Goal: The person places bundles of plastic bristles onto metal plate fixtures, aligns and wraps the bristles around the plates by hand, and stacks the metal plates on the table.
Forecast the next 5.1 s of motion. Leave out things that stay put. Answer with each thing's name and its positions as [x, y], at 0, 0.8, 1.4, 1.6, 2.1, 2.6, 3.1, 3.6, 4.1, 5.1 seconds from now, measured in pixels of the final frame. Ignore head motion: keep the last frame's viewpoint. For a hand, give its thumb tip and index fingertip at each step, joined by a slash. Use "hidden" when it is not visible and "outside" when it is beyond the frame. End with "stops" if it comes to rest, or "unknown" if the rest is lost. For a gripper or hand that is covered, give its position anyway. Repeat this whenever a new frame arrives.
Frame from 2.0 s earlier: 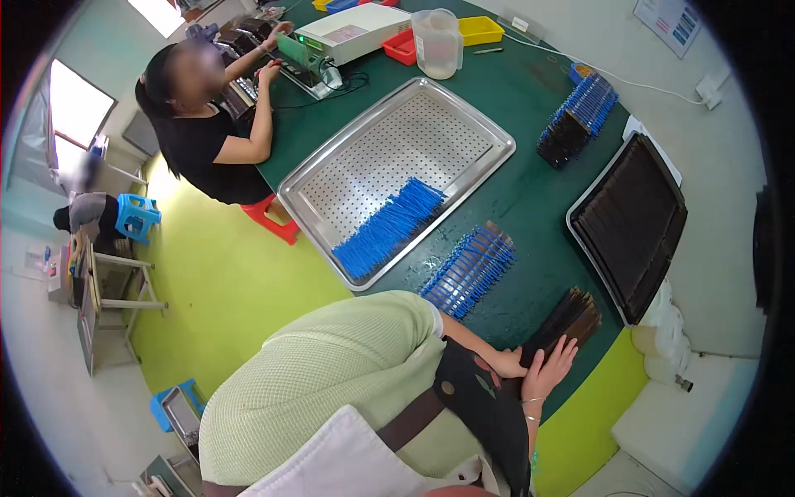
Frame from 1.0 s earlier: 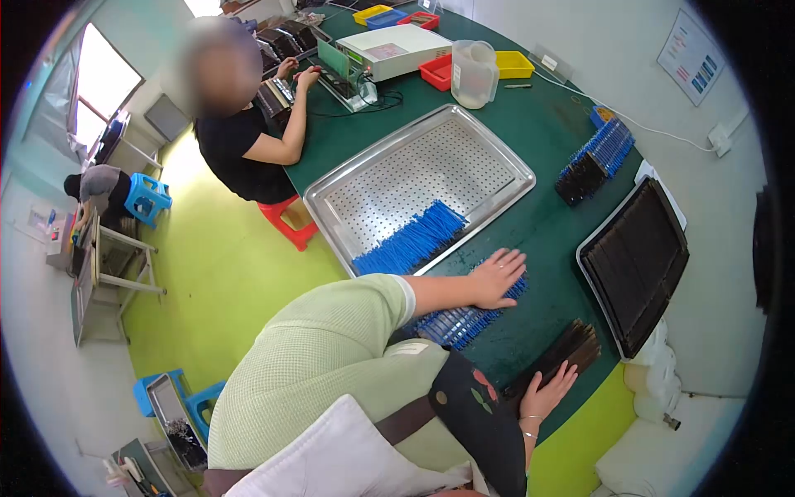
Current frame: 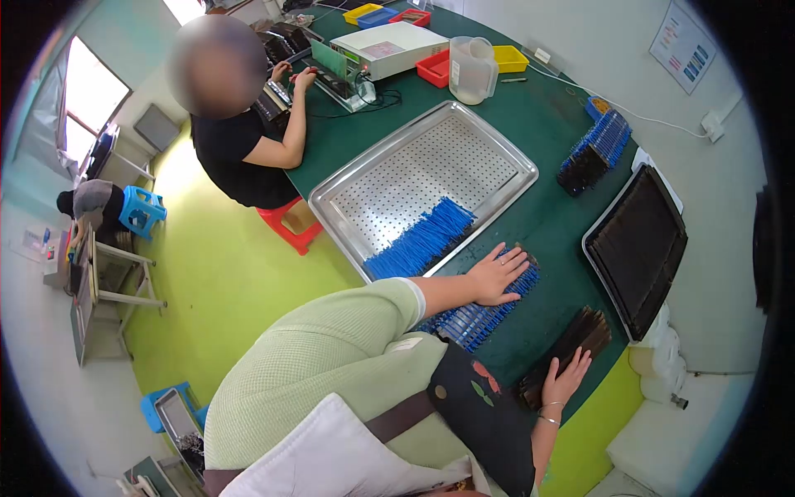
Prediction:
bunch of blue plastic bristles: [476, 318] [476, 318] [476, 318] [476, 318] [476, 318] [476, 318] [476, 318] [476, 318] [476, 318] [507, 328]
right hand: [559, 359]/[584, 347] [538, 285]/[544, 263] [536, 268]/[536, 262] [536, 270]/[535, 265] [536, 267]/[533, 265] [536, 264]/[533, 262] [536, 264]/[533, 262] [537, 268]/[536, 267] [537, 281]/[535, 275] [513, 376]/[514, 376]

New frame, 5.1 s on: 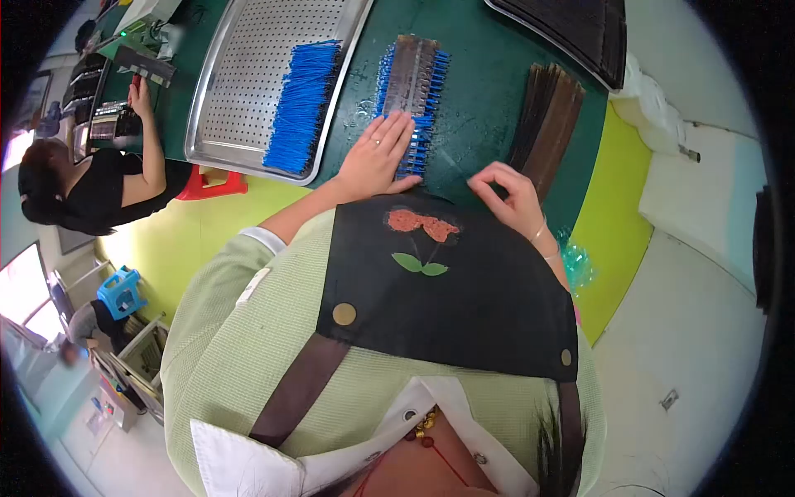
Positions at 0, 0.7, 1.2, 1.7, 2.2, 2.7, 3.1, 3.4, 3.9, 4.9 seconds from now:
bunch of blue plastic bristles: [415, 139] [369, 198] [355, 147] [321, 144] [262, 152] [314, 30] [306, 36] [315, 37] [315, 37] hidden
brown metal plate: [409, 84] [409, 84] [409, 84] [409, 84] [409, 84] [398, 94] [397, 94] [426, 92] [550, 120] [532, 129]
left hand: [419, 180]/[413, 123] [416, 179]/[414, 126] [407, 122]/[404, 109] [371, 109]/[390, 111] [336, 146]/[348, 151] [333, 34]/[341, 25] [318, 52]/[316, 32] [319, 54]/[311, 32] [380, 181]/[399, 129] [385, 183]/[389, 130]
right hand: [481, 187]/[482, 186] [553, 189]/[557, 192] [548, 147]/[552, 146] [541, 227]/[546, 198] [345, 154]/[327, 103] [390, 144]/[413, 110] [388, 150]/[412, 112] [426, 157]/[458, 125] [526, 147]/[552, 134] [528, 260]/[527, 260]

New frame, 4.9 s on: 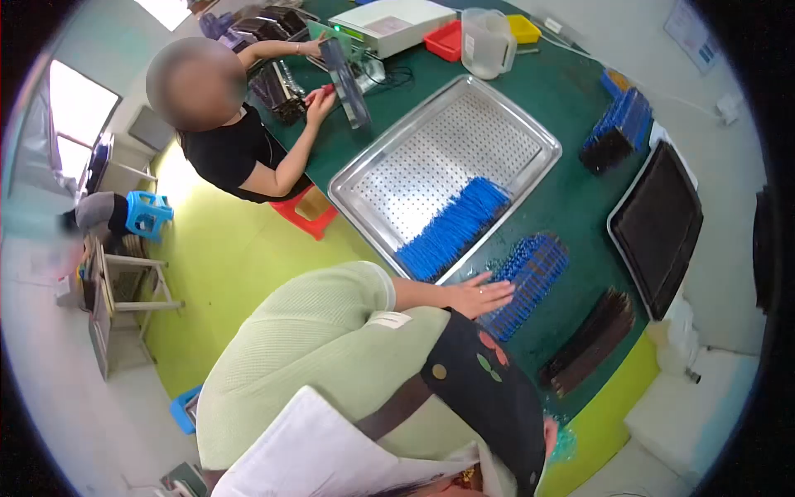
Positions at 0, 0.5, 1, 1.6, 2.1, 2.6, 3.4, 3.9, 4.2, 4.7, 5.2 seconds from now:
bunch of blue plastic bristles: [527, 281] [527, 281] [527, 281] [527, 281] [528, 285] [530, 289] [511, 312] [517, 297] [527, 255] [494, 303] [490, 189]
left hand: [481, 330]/[509, 295] [492, 323]/[516, 298] [546, 286]/[561, 253] [549, 289]/[562, 253] unknown
right hand: [534, 427]/[533, 427] [570, 455]/[578, 451] [613, 315]/[615, 310] [570, 246]/[573, 248] [557, 289]/[560, 290] [541, 366]/[544, 362] [541, 466]/[549, 452] [569, 444]/[575, 444] [575, 460]/[581, 457] [510, 310]/[520, 271] [503, 312]/[538, 295]

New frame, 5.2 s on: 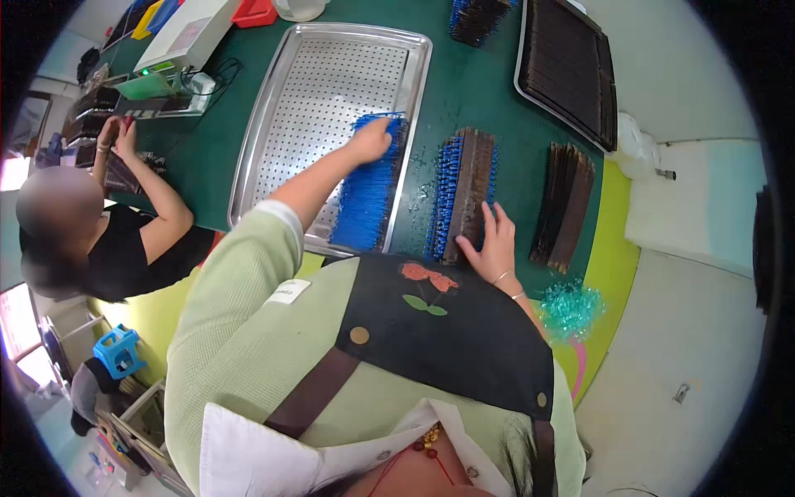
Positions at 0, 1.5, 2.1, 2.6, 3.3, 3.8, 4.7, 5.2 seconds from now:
brown metal plate: [471, 195] [575, 200] stops
bunch of blue plastic bristles: hidden [475, 199] [475, 199] [475, 199] [475, 199] [475, 199] [484, 233] [483, 239]
clear plastic film strip: hidden hidden hidden hidden hidden hidden [531, 283] [580, 315]
left hand: [390, 133]/[394, 125] [459, 266]/[479, 227] [458, 264]/[472, 224] [463, 263]/[470, 220] [489, 184]/[483, 147] [494, 189]/[485, 148] [480, 261]/[483, 213] [475, 254]/[483, 224]
right hand: [464, 237]/[488, 202] [561, 207]/[568, 195] [477, 152]/[480, 150] [577, 324]/[578, 321] [524, 149]/[522, 143] [493, 136]/[495, 136] [575, 312]/[573, 317] [589, 319]/[592, 318]

